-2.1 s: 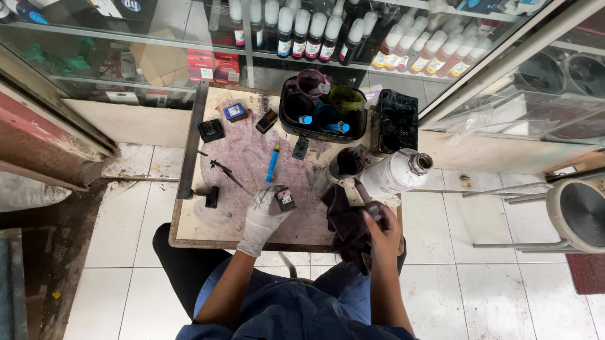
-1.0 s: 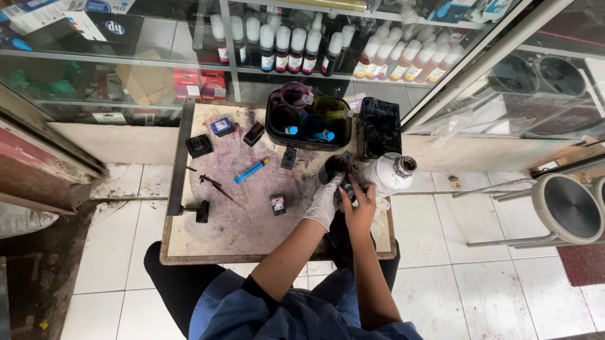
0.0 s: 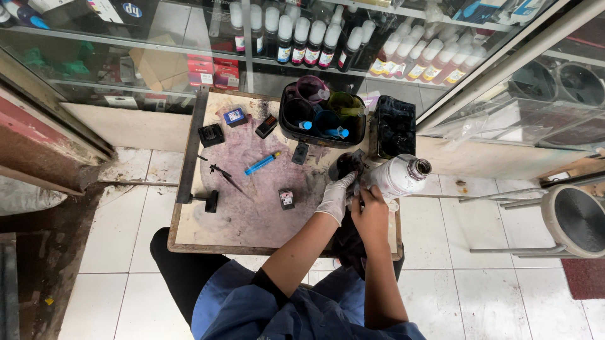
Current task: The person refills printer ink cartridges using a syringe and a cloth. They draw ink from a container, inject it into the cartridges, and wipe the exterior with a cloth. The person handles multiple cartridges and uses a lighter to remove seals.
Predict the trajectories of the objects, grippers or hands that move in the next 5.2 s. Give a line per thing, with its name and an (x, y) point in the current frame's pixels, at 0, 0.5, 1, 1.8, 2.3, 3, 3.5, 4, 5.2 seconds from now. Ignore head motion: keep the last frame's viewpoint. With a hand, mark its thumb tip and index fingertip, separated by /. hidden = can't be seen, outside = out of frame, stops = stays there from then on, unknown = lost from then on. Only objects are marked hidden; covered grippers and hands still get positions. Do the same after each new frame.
clear ink-stained syringe: (359, 195) (347, 197) (343, 221) (319, 228) (306, 240) (306, 241) (303, 242) (301, 240) (338, 220)
left hand: (359, 172)/(354, 178) (351, 174)/(348, 179) (294, 215)/(276, 181) (283, 203)/(276, 182) (267, 196)/(267, 183) (284, 210)/(276, 188) (284, 203)/(281, 191) (285, 204)/(282, 191) (287, 214)/(279, 196)
right hand: (359, 192)/(360, 187) (345, 209)/(351, 191) (353, 245)/(350, 216) (339, 260)/(319, 238) (327, 284)/(315, 250) (330, 282)/(312, 257) (324, 286)/(313, 252) (316, 284)/(312, 255) (350, 243)/(341, 238)

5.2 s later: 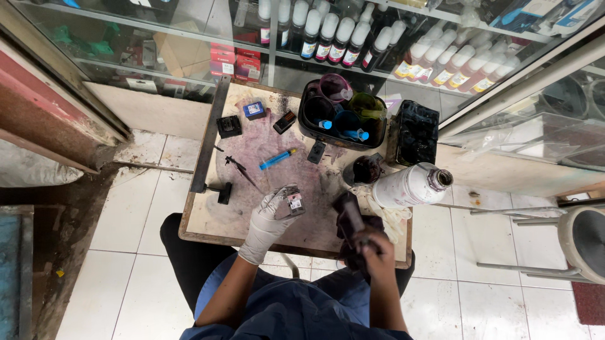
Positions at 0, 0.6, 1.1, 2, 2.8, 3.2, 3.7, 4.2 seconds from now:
black ink cartridge with white and pink label: (293, 203) (289, 203) (314, 216) (323, 223) hidden hidden hidden hidden
clear ink-stained syringe: (354, 222) (362, 181) stops
left hand: (301, 210)/(294, 191) (289, 197)/(282, 186) (316, 222)/(311, 202) (331, 213)/(325, 208) (330, 222)/(320, 208) (315, 221)/(313, 208) (314, 213)/(312, 204) (313, 221)/(312, 199)
right hand: (364, 246)/(354, 240) (375, 206)/(389, 190) (350, 226)/(354, 222) (345, 220)/(341, 216) (330, 222)/(330, 206) (317, 235)/(307, 223) (316, 237)/(304, 226) (323, 230)/(311, 222)

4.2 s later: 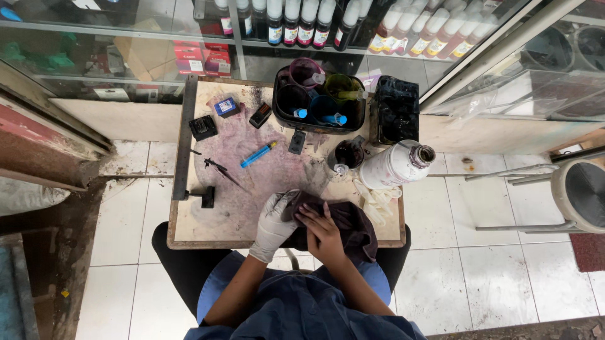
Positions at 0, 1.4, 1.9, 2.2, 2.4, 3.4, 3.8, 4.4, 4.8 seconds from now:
black ink cartridge with white and pink label: hidden (286, 200) (285, 204) (276, 199) (232, 159) (234, 138) stops
blue-topped ink cartridge: (226, 107) (226, 107) (226, 107) (226, 107) (226, 107) (227, 107) (272, 182) (288, 208) (286, 213)
dark purple cloth: (340, 226) (334, 220) (331, 223) (327, 218) (327, 219) stops
left hand: (299, 214)/(294, 192) (275, 206)/(277, 198) (279, 195)/(283, 198) (267, 191)/(266, 194) (252, 159)/(232, 146) (233, 116)/(221, 103) (279, 185)/(270, 175) (294, 211)/(287, 201) (286, 209)/(283, 205)
right hand: (308, 222)/(294, 216) (299, 214)/(297, 198) (303, 210)/(291, 209) (308, 209)/(301, 201) (300, 212)/(300, 198) (305, 214)/(303, 199) (314, 207)/(312, 201) (310, 212)/(309, 214) (299, 213)/(296, 208)

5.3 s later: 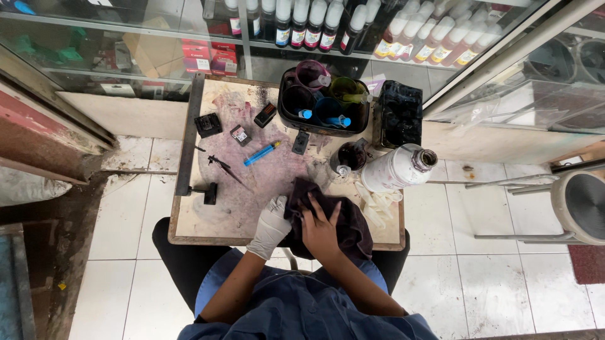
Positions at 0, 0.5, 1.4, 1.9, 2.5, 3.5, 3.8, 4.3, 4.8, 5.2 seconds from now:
blue-topped ink cartridge: (288, 212) hidden hidden (275, 199) (279, 201) (266, 191) (262, 180) (254, 179) stops
clear ink-stained syringe: (343, 168) (343, 168) (343, 168) (343, 168) (343, 168) (343, 168) (343, 168) (364, 175) (366, 179) (365, 180)
dark purple cloth: (331, 223) (330, 223) (326, 223) (324, 226) (318, 224) (314, 223) (307, 225) stops
left hand: (293, 209)/(288, 201) (290, 213)/(282, 201) (289, 208)/(281, 201) (280, 206)/(269, 196) (285, 207)/(274, 198) (278, 194)/(263, 186) (270, 180)/(254, 172) (258, 185)/(243, 175) (317, 193)/(315, 188) (360, 163)/(358, 170)
right hand: (303, 215)/(300, 210) (302, 217)/(299, 217) (294, 224)/(295, 222) (320, 217)/(320, 217) (312, 202)/(309, 201) (317, 204)/(316, 201) (336, 185)/(352, 168) (361, 180)/(366, 173) (366, 182)/(370, 176) (362, 179)/(365, 173)

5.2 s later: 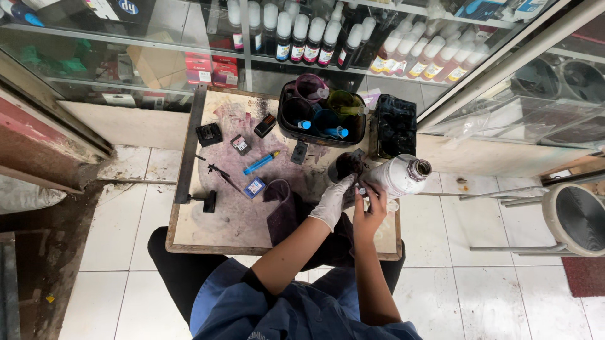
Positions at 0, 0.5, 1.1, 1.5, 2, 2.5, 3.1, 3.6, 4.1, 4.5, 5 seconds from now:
blue-topped ink cartridge: (254, 188) (254, 188) (254, 188) (254, 188) (254, 188) (254, 188) (262, 188) (265, 196) (287, 210) stops
clear ink-stained syringe: (361, 189) (361, 190) (363, 190) (365, 192) (350, 194) (342, 205) (352, 202) (358, 219) (342, 239) stops
left hand: (356, 172)/(355, 179) (357, 176)/(351, 180) (356, 175)/(350, 180) (357, 172)/(350, 177) (342, 180)/(337, 185) (336, 198)/(332, 201) (271, 194)/(253, 176) (274, 194)/(263, 182) (295, 208)/(288, 195) stops
right hand: (358, 187)/(362, 182) (358, 189)/(362, 183) (360, 193)/(365, 190) (360, 194)/(365, 192) (386, 206)/(369, 192) (364, 227)/(354, 207) (381, 221)/(362, 199) (393, 246)/(360, 217) (382, 266)/(347, 249) stops

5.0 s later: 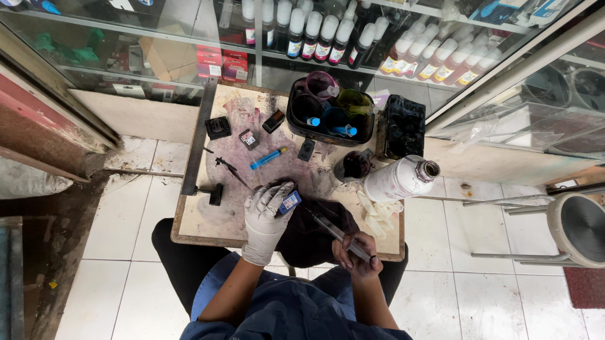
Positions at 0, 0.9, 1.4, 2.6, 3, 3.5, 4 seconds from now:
blue-topped ink cartridge: (289, 201) (291, 201) (291, 202) (279, 193) (254, 179) stops
clear ink-stained syringe: (340, 235) (336, 238) (331, 239) (343, 229) (352, 214) (380, 196) (372, 187)
left hand: (295, 201)/(293, 184) (296, 201)/(294, 183) (297, 201)/(294, 183) (287, 193)/(276, 180) (261, 182)/(247, 169) (266, 183)/(255, 171) (371, 171)/(366, 178)
right hand: (379, 263)/(346, 243) (366, 267)/(336, 250) (355, 270)/(333, 256) (358, 260)/(344, 244) (354, 230)/(351, 223) (393, 207)/(386, 197) (371, 188)/(376, 180)

